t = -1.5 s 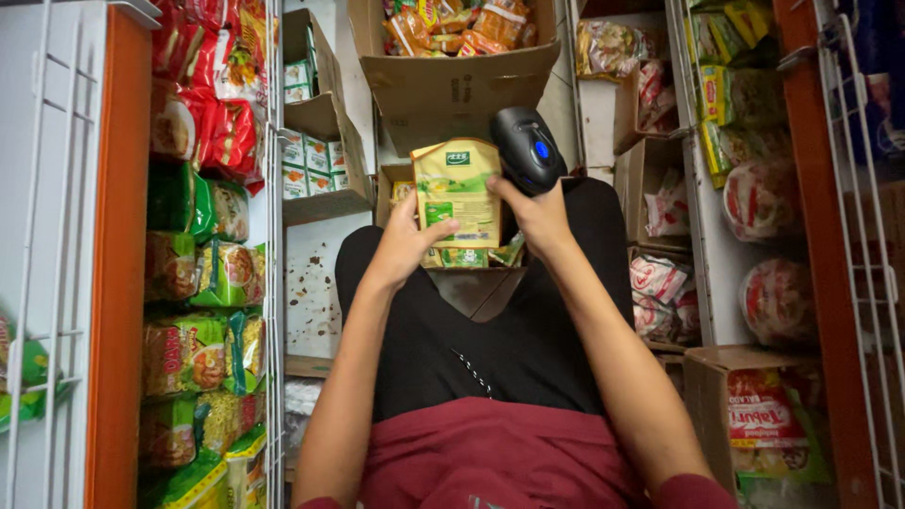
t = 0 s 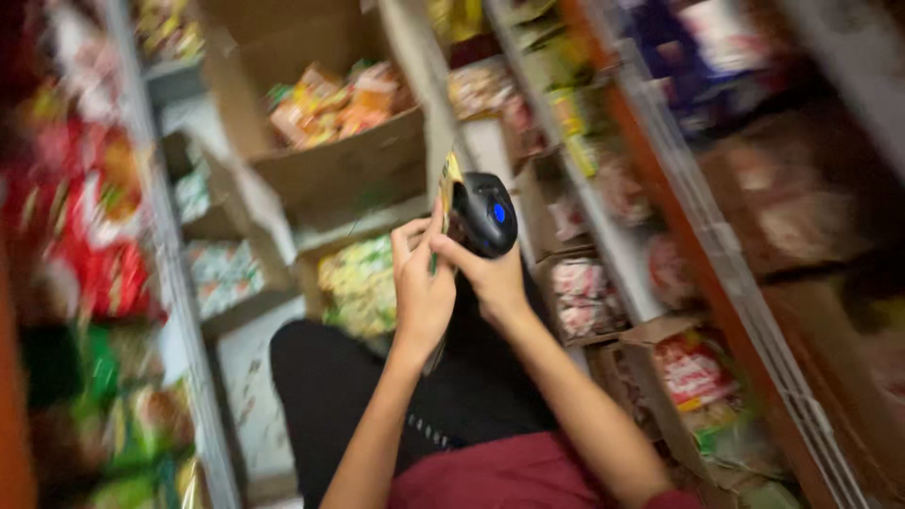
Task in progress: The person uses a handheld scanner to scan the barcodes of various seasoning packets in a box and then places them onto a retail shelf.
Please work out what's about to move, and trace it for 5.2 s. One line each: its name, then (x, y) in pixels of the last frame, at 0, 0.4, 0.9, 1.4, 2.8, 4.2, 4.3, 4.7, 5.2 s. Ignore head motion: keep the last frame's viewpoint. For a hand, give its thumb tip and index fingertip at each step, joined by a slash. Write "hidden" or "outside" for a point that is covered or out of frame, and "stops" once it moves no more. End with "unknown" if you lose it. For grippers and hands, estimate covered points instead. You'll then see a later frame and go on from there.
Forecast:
black handheld barcode scanner: (484, 215) (816, 160) outside outside (434, 250) (514, 207) (528, 199) (506, 267) (543, 230)
yellow-green seasoning packet: (445, 198) (730, 98) outside hidden hidden hidden hidden hidden hidden
yellow-green seasoning packet: hidden hidden hidden hidden hidden (448, 240) (456, 234) (416, 202) (460, 207)
left hand: (446, 248)/(439, 209) (657, 200)/(648, 105) outside outside (419, 269)/(417, 262) (440, 267)/(426, 241) (449, 262)/(439, 237) (428, 232)/(409, 211) (444, 228)/(441, 231)
right hand: (438, 245)/(451, 215) (739, 139)/(783, 94) outside outside (455, 268)/(456, 254) (482, 244)/(488, 226) (494, 235)/(502, 216) (502, 301)/(504, 264) (515, 263)/(518, 247)

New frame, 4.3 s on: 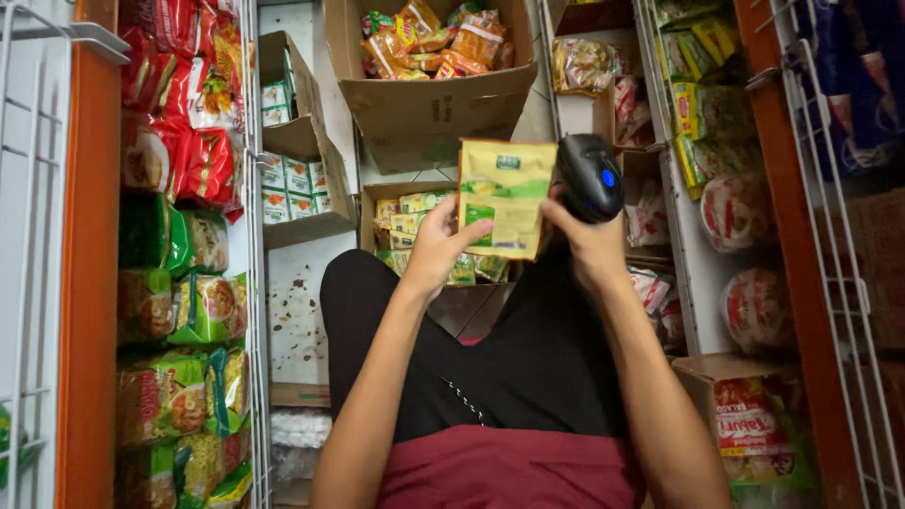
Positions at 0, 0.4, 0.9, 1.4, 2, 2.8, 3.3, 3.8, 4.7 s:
black handheld barcode scanner: (588, 178) (548, 243) (595, 213) outside outside (760, 199) (520, 202) (512, 166) (479, 154)
yellow-green seasoning packet: (505, 198) (473, 156) (516, 171) (879, 189) outside hidden hidden hidden hidden
left hand: (491, 225)/(487, 197) (478, 189)/(463, 163) (495, 189)/(490, 192) (791, 242)/(836, 158) outside (645, 152)/(650, 143) (491, 211)/(493, 209) (464, 190)/(450, 182) (466, 219)/(466, 204)
right hand: (544, 207)/(556, 190) (535, 274)/(546, 239) (558, 240)/(565, 225) outside outside (705, 228)/(713, 222) (527, 226)/(534, 220) (508, 187)/(515, 185) (478, 177)/(478, 173)

